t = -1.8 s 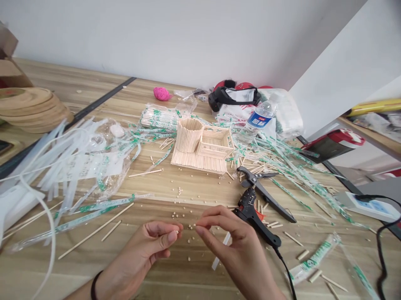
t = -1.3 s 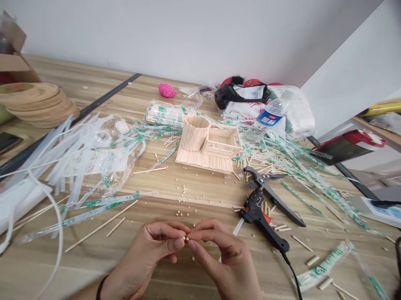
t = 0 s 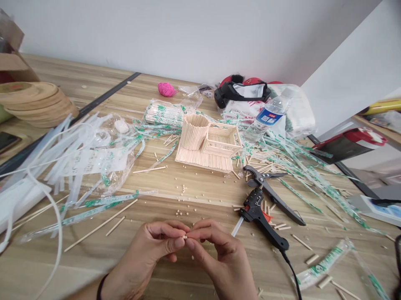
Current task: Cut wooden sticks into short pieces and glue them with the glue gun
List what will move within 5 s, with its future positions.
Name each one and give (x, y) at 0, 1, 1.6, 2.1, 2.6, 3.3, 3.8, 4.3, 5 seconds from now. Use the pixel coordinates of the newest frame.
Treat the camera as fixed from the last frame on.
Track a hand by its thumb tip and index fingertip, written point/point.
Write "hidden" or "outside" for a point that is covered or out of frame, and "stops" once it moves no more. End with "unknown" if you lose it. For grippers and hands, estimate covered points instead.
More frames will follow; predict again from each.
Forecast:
black hot glue gun: (255, 208) (255, 208) (255, 208) (255, 208) (269, 199) (248, 234) (245, 233) stops
small cluster of glued wooden bits: (185, 238) (186, 237) (187, 235) (182, 233) (182, 229) (181, 230) (181, 231) stops
left hand: (189, 237)/(184, 237) (190, 237)/(187, 236) (190, 235)/(186, 237) (188, 232)/(183, 234) (186, 231)/(183, 233) (185, 230)/(182, 232) (185, 229)/(181, 233) (187, 233)/(182, 238) (186, 233)/(182, 237)
right hand: (187, 239)/(185, 240) (189, 239)/(187, 241) (189, 238)/(186, 240) (254, 225)/(261, 209) (274, 216)/(272, 202) (255, 251)/(234, 256) unknown

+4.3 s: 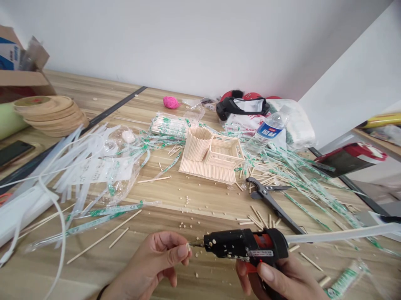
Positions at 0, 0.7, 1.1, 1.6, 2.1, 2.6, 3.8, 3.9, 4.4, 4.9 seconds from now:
black hot glue gun: (249, 247) (250, 248) (251, 248) (252, 249) (252, 250) (257, 248) (266, 222) stops
right hand: (259, 264)/(241, 274) (257, 265)/(243, 274) (257, 266)/(244, 275) (258, 267)/(244, 276) (259, 267)/(245, 276) (265, 262)/(249, 268) (214, 235)/(209, 243) (209, 229)/(203, 235) (198, 227)/(192, 234) (193, 242)/(194, 244)

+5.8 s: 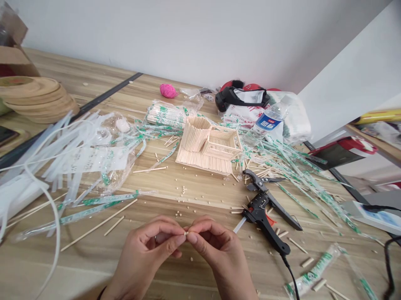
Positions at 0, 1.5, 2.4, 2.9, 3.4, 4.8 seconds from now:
black hot glue gun: (259, 210) (259, 210) (259, 210) (259, 210) (322, 229) (250, 238)
small cluster of glued wooden bits: (185, 234) (185, 230) (185, 228) (177, 217) (183, 225) (186, 234)
left hand: (187, 234)/(184, 238) (183, 230)/(185, 231) (182, 228)/(185, 230) (177, 213)/(176, 216) (183, 223)/(180, 224) (187, 234)/(187, 235)
right hand: (188, 235)/(189, 237) (188, 232)/(187, 234) (188, 231)/(183, 233) (258, 224)/(263, 211) (289, 230)/(276, 225) (245, 256)/(240, 275)

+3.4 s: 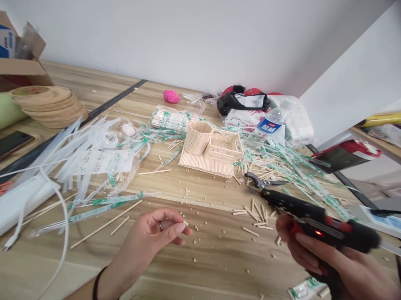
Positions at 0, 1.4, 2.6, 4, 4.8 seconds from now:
black hot glue gun: (323, 229) (251, 237) (251, 238) (263, 209) (263, 209)
small cluster of glued wooden bits: (186, 224) (190, 234) (190, 233) (168, 208) (179, 222)
left hand: (186, 222)/(183, 223) (191, 233)/(190, 234) (190, 235)/(188, 235) (170, 206)/(170, 207) (182, 222)/(182, 221)
right hand: (290, 230)/(278, 227) (246, 254)/(242, 274) (246, 253)/(245, 274) (189, 210)/(184, 214) (181, 199)/(183, 192)

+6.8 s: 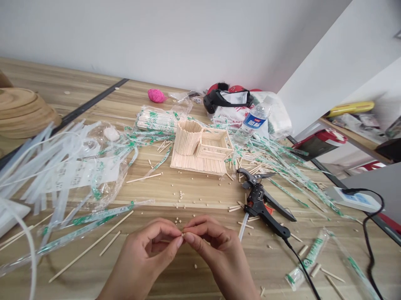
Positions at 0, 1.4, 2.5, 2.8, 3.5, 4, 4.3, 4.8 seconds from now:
black hot glue gun: (256, 203) (256, 203) (257, 201) (282, 197) (237, 229) stops
left hand: (183, 235)/(185, 239) (185, 228)/(182, 230) (188, 234)/(186, 237) (182, 231)/(183, 238) (179, 223)/(180, 232) (181, 225)/(180, 234) stops
right hand: (185, 234)/(183, 238) (191, 235)/(188, 233) (267, 217)/(260, 203) (272, 208)/(267, 204) (238, 239)/(221, 257) (238, 241)/(228, 258) stops

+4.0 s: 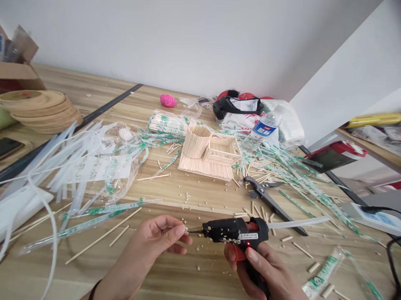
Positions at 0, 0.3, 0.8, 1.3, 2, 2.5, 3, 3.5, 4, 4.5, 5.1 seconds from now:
black hot glue gun: (241, 232) (241, 231) (242, 232) (242, 232) (243, 233) (257, 219) stops
small cluster of glued wooden bits: (186, 230) (187, 232) (187, 231) (187, 232) (187, 232) (172, 213) (174, 219) (170, 213) (173, 217) (182, 222) (182, 223)
left hand: (187, 223)/(186, 233) (189, 223)/(187, 232) (187, 225)/(187, 231) (188, 226)/(187, 233) (189, 226)/(187, 235) (171, 211)/(173, 214) (173, 214)/(176, 220) (170, 208)/(172, 212) (175, 213)/(177, 216) (183, 219)/(185, 225) (182, 218)/(185, 226)
right hand: (243, 245)/(232, 262) (244, 244)/(234, 262) (243, 246)/(232, 261) (243, 246)/(234, 264) (243, 244)/(234, 262) (264, 228)/(262, 215) (265, 223)/(267, 206) (192, 204)/(184, 207) (186, 203)/(183, 209) (186, 221)/(185, 226) (185, 221)/(184, 227)

